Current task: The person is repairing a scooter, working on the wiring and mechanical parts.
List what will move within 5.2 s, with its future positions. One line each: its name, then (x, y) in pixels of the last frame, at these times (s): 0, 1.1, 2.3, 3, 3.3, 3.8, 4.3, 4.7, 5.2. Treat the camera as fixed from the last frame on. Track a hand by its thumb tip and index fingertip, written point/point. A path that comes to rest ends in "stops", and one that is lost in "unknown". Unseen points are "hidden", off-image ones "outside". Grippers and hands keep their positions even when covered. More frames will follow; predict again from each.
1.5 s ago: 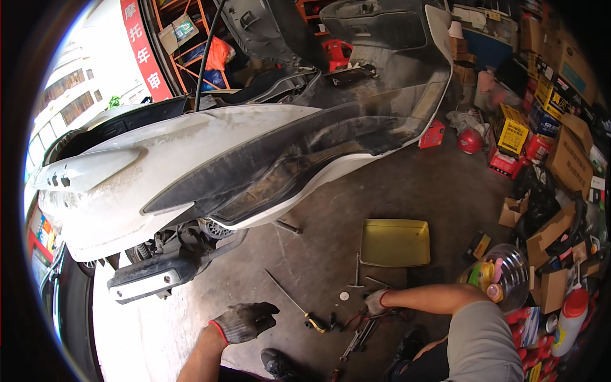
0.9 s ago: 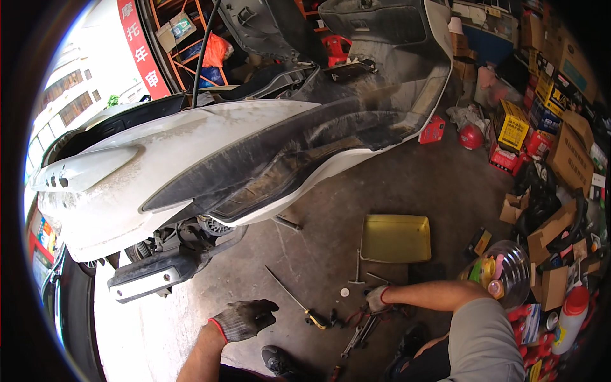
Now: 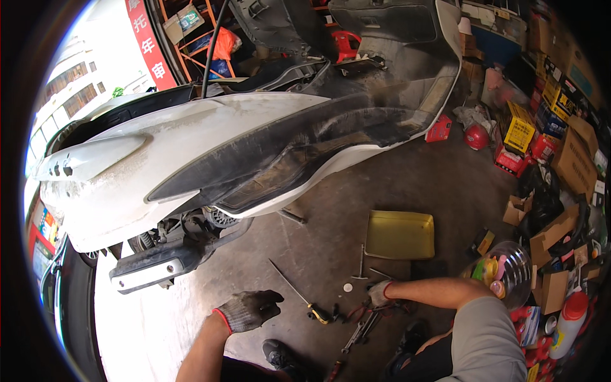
left hand: (277, 310)/(280, 301) (260, 253)/(256, 253) (274, 263)/(270, 256) (270, 271)/(269, 269) (273, 266)/(273, 267) (256, 258)/(254, 253) (296, 280)/(299, 272) (291, 259)/(287, 256) (249, 247)/(245, 249)
right hand: (380, 306)/(380, 301) (255, 277)/(243, 256) (289, 278)/(273, 265) (303, 273)/(279, 265) (301, 276)/(278, 266) (280, 286)/(257, 271) (305, 274)/(288, 269) (298, 269)/(278, 262) (287, 305)/(275, 291)

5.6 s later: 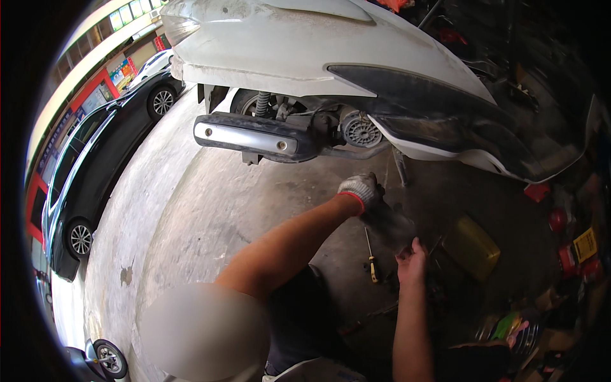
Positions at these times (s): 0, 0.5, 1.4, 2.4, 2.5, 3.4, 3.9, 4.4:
pair of grey work gloves with red cuffs: (387, 222) (399, 235) (409, 237) (393, 267) (377, 276) (374, 287) stops
left hand: (380, 189)/(372, 187) (398, 242)/(406, 233) (418, 241)/(416, 243) (394, 245)/(396, 234) (382, 232)/(384, 222) (242, 356)/(246, 357) (251, 360)/(254, 356) (269, 356)/(272, 351)
right hand: (413, 237)/(412, 235) (409, 238)/(403, 228) (427, 244)/(425, 239) (411, 268)/(413, 263) (397, 273)/(399, 268) (360, 253)/(365, 247) (362, 234)/(367, 228) (375, 230)/(380, 223)

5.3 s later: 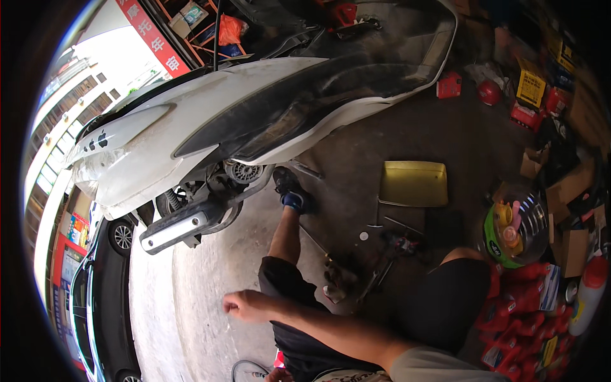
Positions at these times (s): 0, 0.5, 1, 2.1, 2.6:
left hand: outside/(291, 378) (288, 369)/(288, 361) (277, 350)/(282, 347) (298, 364)/(302, 363) (293, 374)/(285, 359)
right hand: (235, 310)/(233, 308) (298, 378)/(300, 375) (290, 376)/(285, 372) (288, 308)/(287, 306) (289, 314)/(294, 317)

